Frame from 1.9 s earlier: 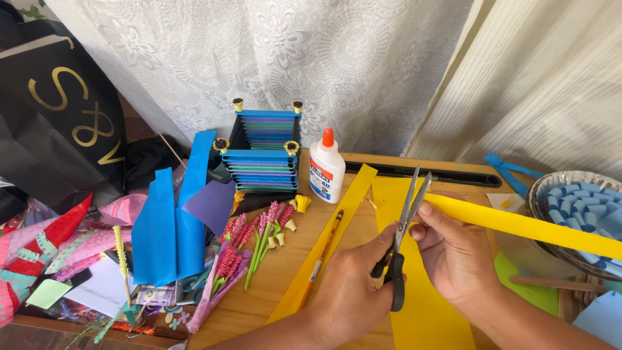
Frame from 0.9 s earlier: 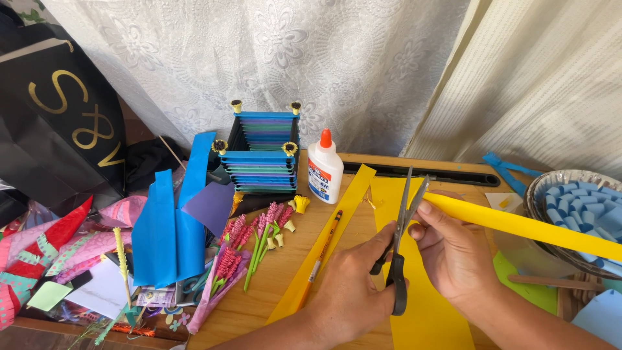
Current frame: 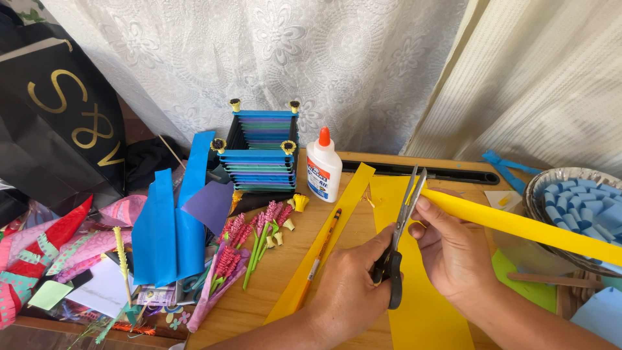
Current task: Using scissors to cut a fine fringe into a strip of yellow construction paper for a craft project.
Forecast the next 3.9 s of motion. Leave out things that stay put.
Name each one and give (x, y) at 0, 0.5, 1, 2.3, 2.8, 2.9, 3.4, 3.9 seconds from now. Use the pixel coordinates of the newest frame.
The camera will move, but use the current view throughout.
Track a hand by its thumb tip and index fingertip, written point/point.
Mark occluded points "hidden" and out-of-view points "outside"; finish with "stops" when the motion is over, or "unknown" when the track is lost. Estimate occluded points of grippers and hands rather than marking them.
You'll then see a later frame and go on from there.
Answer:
left hand: (389, 277)/(406, 228) (393, 280)/(408, 228) (388, 278)/(407, 232) (396, 280)/(410, 236) (390, 281)/(410, 231) (390, 280)/(408, 234) (393, 281)/(412, 244) (395, 281)/(412, 237)

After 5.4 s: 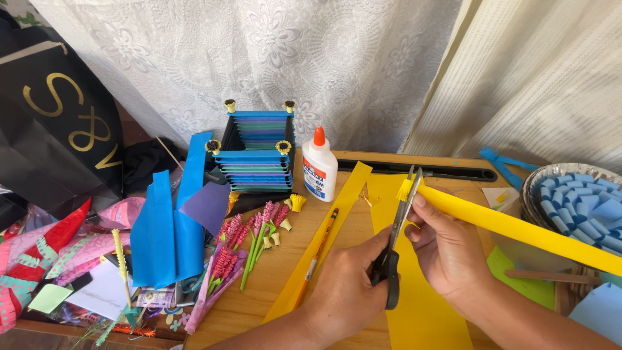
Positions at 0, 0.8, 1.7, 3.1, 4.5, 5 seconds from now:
left hand: (386, 279)/(407, 237) (391, 279)/(407, 241) (384, 275)/(401, 251) (392, 278)/(409, 246) stops

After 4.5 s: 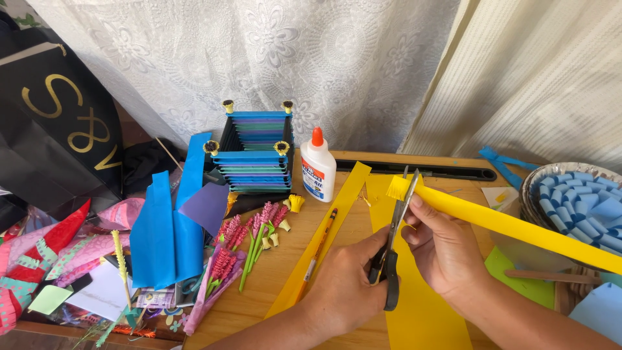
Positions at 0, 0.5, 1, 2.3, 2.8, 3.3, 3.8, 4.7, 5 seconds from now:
left hand: (389, 280)/(407, 245) (388, 278)/(405, 246) (391, 280)/(407, 245) (380, 277)/(399, 248) (384, 279)/(403, 247) (380, 277)/(403, 234) (382, 278)/(405, 241) (378, 276)/(402, 231) (388, 278)/(405, 239)

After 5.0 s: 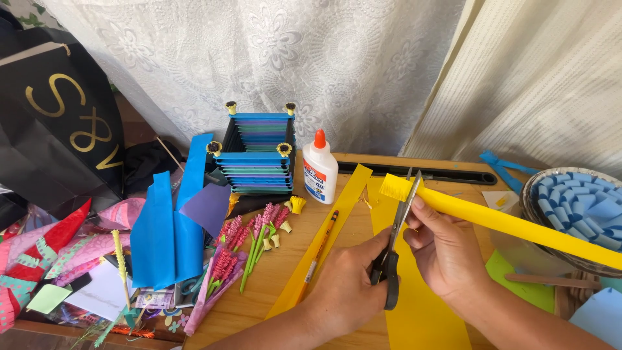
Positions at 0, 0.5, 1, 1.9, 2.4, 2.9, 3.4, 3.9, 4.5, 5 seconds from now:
left hand: (389, 280)/(407, 241) (389, 281)/(406, 245) (393, 279)/(408, 236) (392, 282)/(405, 249) (391, 282)/(406, 251) (387, 282)/(407, 247) (388, 280)/(406, 246) (380, 277)/(405, 234) (382, 276)/(396, 249) (384, 277)/(395, 255)

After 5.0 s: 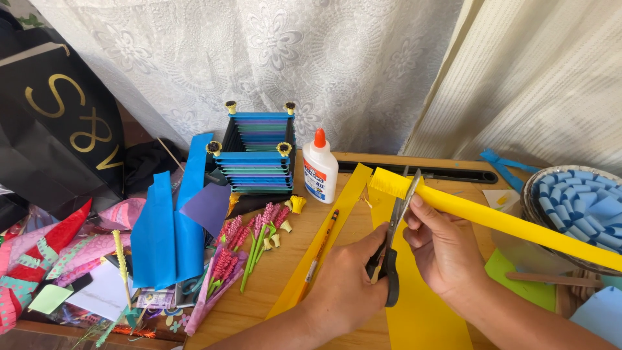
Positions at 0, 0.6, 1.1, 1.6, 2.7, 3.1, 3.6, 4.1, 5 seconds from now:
left hand: (384, 277)/(396, 254) (389, 279)/(410, 234) (386, 276)/(402, 250) (386, 276)/(405, 245) (380, 274)/(394, 225) (375, 273)/(390, 224) (378, 274)/(396, 230) (384, 278)/(401, 233) (383, 275)/(400, 228)

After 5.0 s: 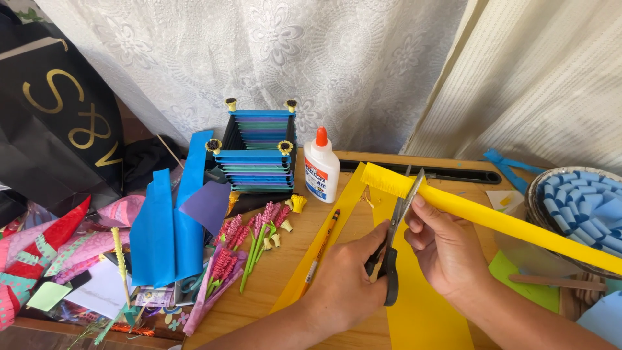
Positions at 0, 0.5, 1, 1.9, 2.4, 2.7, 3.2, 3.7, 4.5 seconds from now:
left hand: (385, 276)/(402, 228) (389, 277)/(405, 242) (390, 279)/(405, 249) (391, 278)/(408, 247) (390, 277)/(409, 234) (391, 277)/(405, 242) (392, 276)/(408, 241) (394, 278)/(408, 237) (386, 279)/(403, 241)

